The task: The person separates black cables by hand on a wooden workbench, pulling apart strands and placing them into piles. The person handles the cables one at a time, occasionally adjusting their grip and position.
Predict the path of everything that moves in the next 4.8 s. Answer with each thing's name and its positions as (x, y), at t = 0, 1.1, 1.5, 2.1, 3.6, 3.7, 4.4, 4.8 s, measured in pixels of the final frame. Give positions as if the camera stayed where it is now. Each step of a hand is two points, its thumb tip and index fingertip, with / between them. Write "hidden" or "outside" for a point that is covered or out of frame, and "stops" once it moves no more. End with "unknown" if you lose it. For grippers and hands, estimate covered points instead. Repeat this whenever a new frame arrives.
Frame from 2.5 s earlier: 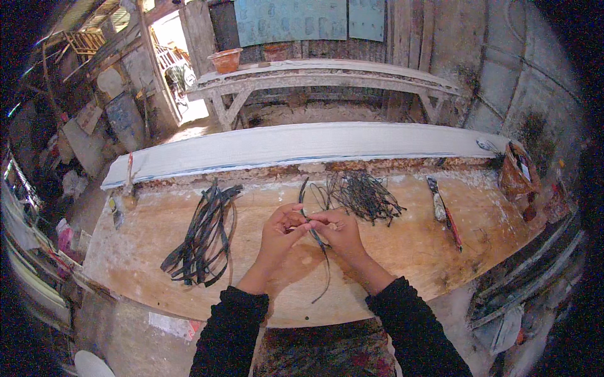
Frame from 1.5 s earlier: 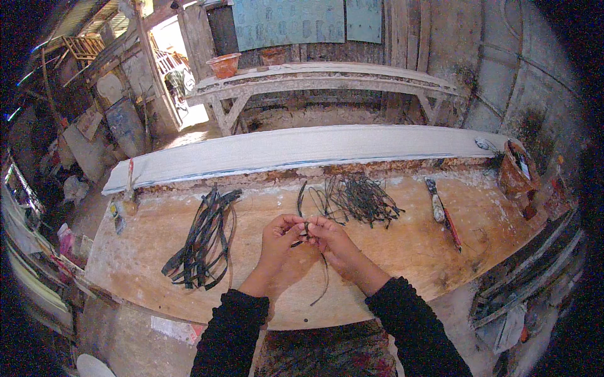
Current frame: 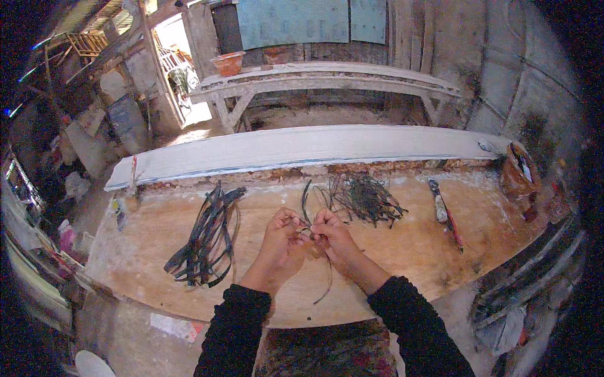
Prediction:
short black cable strip: (307, 229) (314, 214) (310, 214) (309, 240) (305, 219) (306, 219) (312, 216) (295, 231)
left hand: (299, 219)/(298, 218) (297, 225)/(300, 215) (292, 222)/(295, 215) (298, 215)/(298, 224) (297, 221)/(293, 223) (300, 225)/(297, 227) (294, 220)/(292, 223) (283, 213)/(283, 214)
right hand: (311, 226)/(320, 223) (325, 212)/(329, 213) (330, 211)/(323, 203) (313, 226)/(313, 223) (310, 240)/(310, 238) (312, 235)/(314, 233) (326, 214)/(326, 212) (301, 243)/(297, 242)

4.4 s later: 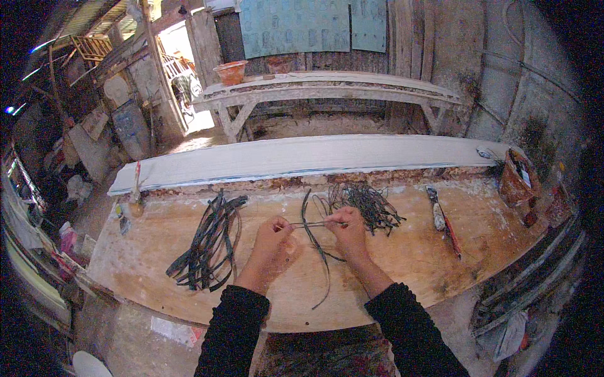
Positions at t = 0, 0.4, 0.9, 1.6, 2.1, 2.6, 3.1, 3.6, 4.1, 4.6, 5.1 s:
short black cable strip: (311, 224) (294, 239) (300, 228) (301, 228) (310, 225) (319, 228) (318, 230) (312, 224) (297, 237) (306, 224) (326, 237)
left hand: (293, 228)/(291, 231) (283, 221)/(282, 223) (295, 226)/(291, 227) (295, 225)/(291, 227) (297, 229)/(293, 231) (305, 238)/(304, 239) (312, 240)/(310, 243) (293, 226)/(288, 229) (288, 223)/(283, 227) (294, 226)/(291, 229) (320, 257)/(317, 257)
right hand: (325, 222)/(325, 220) (300, 251)/(296, 249) (307, 238)/(315, 239) (309, 240)/(315, 240) (319, 228)/(326, 228) (330, 220)/(330, 217) (330, 217)/(334, 214) (322, 225)/(324, 223) (305, 247)/(302, 247) (312, 234)/(319, 233) (327, 221)/(329, 217)

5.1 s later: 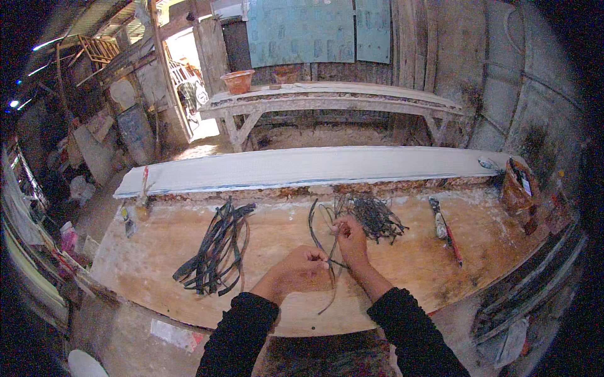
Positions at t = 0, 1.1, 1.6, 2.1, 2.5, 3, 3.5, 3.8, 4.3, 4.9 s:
short black cable strip: (333, 245) (309, 237) (332, 244) (301, 241) (306, 243) (338, 246) (315, 229) (292, 248) (322, 234) (325, 234)
left hand: (327, 264)/(324, 264) (300, 233)/(300, 234) (324, 260)/(323, 262) (295, 227)/(293, 230) (300, 233)/(300, 234) (335, 263)/(331, 262) (299, 234)/(295, 233) (291, 228)/(289, 229) (312, 241)/(312, 240) (309, 245)/(306, 243)
right hand: (334, 229)/(335, 226) (316, 250)/(319, 248) (335, 227)/(336, 224) (310, 254)/(311, 254) (313, 255)/(313, 253) (339, 224)/(342, 222) (331, 231)/(334, 228) (297, 275)/(295, 269) (329, 240)/(332, 239) (338, 225)/(341, 224)

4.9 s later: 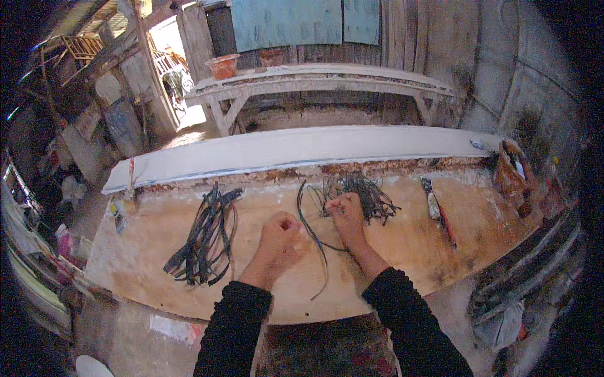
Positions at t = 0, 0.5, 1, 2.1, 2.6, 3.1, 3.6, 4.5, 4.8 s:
short black cable strip: (315, 217) (288, 230) (327, 225) (288, 222) (290, 234) (330, 223) (307, 214) (316, 222) (333, 204)
left hand: (300, 228)/(296, 227) (281, 213)/(278, 214) (320, 242)/(319, 241) (277, 212)/(278, 211) (285, 217)/(283, 218) (324, 241)/(323, 237) (293, 217)/(290, 217) (277, 211)/(276, 208) (287, 214)/(283, 208)
right hand: (328, 207)/(332, 206) (294, 245)/(294, 245) (333, 209)/(336, 209) (300, 235)/(300, 234) (293, 250)/(293, 246) (333, 207)/(335, 203) (324, 213)/(326, 212) (316, 225)/(322, 225) (337, 204)/(345, 203)

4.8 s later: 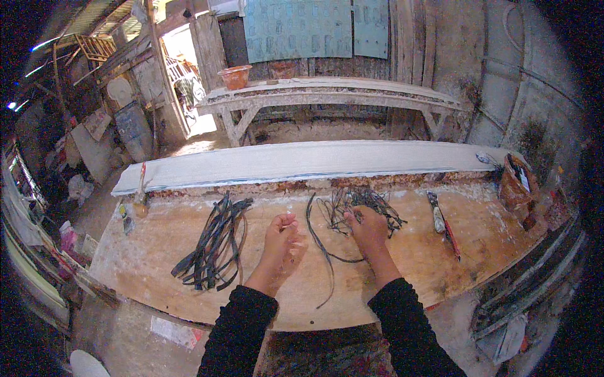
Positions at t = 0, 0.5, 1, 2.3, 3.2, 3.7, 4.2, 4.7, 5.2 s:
thin black cable strip: (332, 276) (342, 278) (339, 270) (295, 208) (284, 205) (284, 206) (295, 207) (311, 204) (276, 223)
left hand: (297, 225)/(292, 219) (310, 239)/(311, 231) (302, 237)/(301, 230) (306, 233)/(304, 236) (310, 235)/(311, 232) (313, 238)/(316, 233) (312, 237)/(312, 235) (315, 241)/(316, 236) (316, 240)/(315, 237)
right hand: (345, 217)/(353, 216) (320, 243)/(326, 243) (315, 241)/(315, 244) (344, 213)/(342, 210) (316, 236)/(317, 237) stops

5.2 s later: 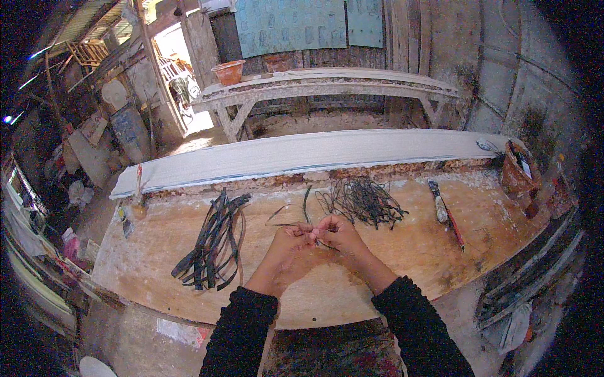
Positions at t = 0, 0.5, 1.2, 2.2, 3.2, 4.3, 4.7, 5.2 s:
thin black cable strip: (270, 221) (260, 223) (263, 231) (281, 218) (267, 209) (291, 197) (285, 196) (294, 195)
left hand: (314, 235)/(314, 231) (304, 227)/(304, 227) (304, 226)/(309, 228) (257, 207)/(260, 210) (304, 226)/(306, 226) stops

